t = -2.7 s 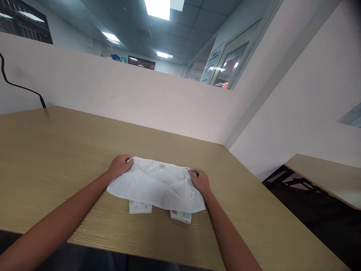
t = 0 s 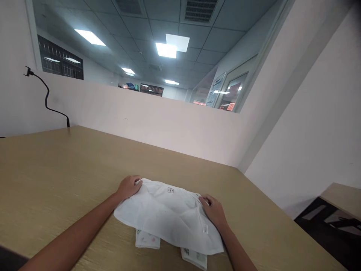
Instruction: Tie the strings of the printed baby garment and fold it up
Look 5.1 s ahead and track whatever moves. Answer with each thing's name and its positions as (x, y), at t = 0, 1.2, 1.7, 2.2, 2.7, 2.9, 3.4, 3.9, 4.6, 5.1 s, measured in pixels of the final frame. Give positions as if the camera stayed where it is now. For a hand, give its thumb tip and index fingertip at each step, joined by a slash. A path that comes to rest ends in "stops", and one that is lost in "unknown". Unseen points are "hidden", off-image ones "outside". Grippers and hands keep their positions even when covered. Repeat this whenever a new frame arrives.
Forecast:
white printed baby garment: (168, 218) (167, 217) (168, 217) (166, 217) (166, 216) (166, 217) (166, 215) (190, 196) (170, 206) (169, 207)
left hand: (141, 181)/(138, 186) (141, 181)/(139, 186) (141, 182)/(140, 185) (141, 182)/(141, 184) (142, 181)/(141, 184) (142, 181)/(141, 184) (142, 177)/(140, 182) (132, 150)/(133, 153) (142, 171)/(137, 176) (145, 171)/(138, 174)
right hand: (200, 197)/(200, 202) (200, 197)/(200, 202) (200, 198)/(200, 202) (199, 198)/(200, 201) (200, 197)/(199, 201) (199, 197)/(200, 201) (209, 191)/(207, 193) (281, 190)/(273, 187) (210, 192)/(210, 198) (213, 196)/(211, 194)

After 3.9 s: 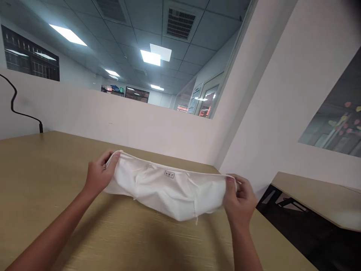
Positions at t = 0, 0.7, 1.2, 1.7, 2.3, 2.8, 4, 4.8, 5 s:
white printed baby garment: (168, 191) (155, 206) (154, 206) (168, 210) (159, 209) (158, 210) (155, 201) (147, 200) (147, 200)
left hand: (118, 155)/(119, 158) (128, 176)/(122, 181) (130, 175)/(124, 179) (157, 169)/(160, 170) (140, 198)/(135, 199) (139, 204)/(135, 203) (118, 186)/(123, 182) (105, 187)/(113, 178) (105, 185)/(111, 178)
right hand: (230, 178)/(228, 178) (189, 189)/(189, 194) (191, 192)/(191, 191) (194, 199)/(196, 203) (181, 189)/(174, 187) (182, 212)/(189, 212) (196, 206)/(201, 208) (187, 203)/(185, 198) (181, 203)/(182, 197)

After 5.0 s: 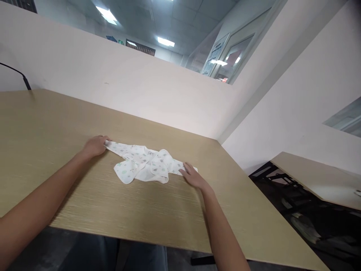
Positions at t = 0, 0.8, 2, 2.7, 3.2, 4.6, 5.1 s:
white printed baby garment: (146, 164) (151, 162) (152, 165) (153, 166) (152, 167) (152, 171) (154, 170)
left hand: (103, 148)/(109, 142) (130, 152)/(131, 149) (130, 151)/(130, 148) (130, 152)/(130, 148) (130, 152)/(131, 148) (130, 152)/(130, 148) (130, 153)/(133, 148)
right hand: (180, 169)/(181, 164) (160, 178)/(158, 177) (160, 182)/(159, 182) (148, 189)/(147, 187) (156, 185)/(158, 190) (167, 188)/(166, 191) (179, 169)/(180, 163)

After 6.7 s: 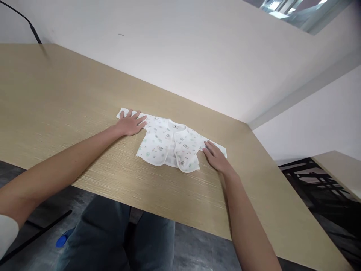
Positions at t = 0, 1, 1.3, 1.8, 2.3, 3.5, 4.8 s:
left hand: (146, 122)/(146, 117) (163, 136)/(164, 128) (166, 150)/(169, 138) (167, 154)/(169, 139) (166, 154)/(170, 140) (168, 149)/(170, 138) (138, 117)/(134, 112)
right hand: (204, 148)/(203, 144) (184, 145)/(181, 138) (171, 152)/(174, 139) (178, 164)/(192, 170) (181, 172)/(186, 178) (179, 142)/(179, 132) (208, 145)/(210, 142)

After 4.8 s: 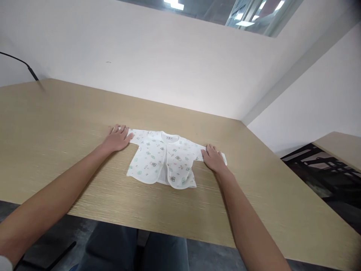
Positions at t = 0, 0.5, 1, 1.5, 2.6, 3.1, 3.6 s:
left hand: (132, 134)/(128, 128) (164, 162)/(164, 148) (150, 146)/(147, 135) (135, 133)/(135, 127) (155, 152)/(145, 159) (157, 143)/(143, 157) (140, 129)/(162, 132)
right hand: (204, 149)/(206, 146) (169, 157)/(171, 146) (183, 153)/(186, 145) (201, 148)/(202, 141) (169, 158)/(178, 166) (185, 143)/(176, 150) (203, 140)/(180, 132)

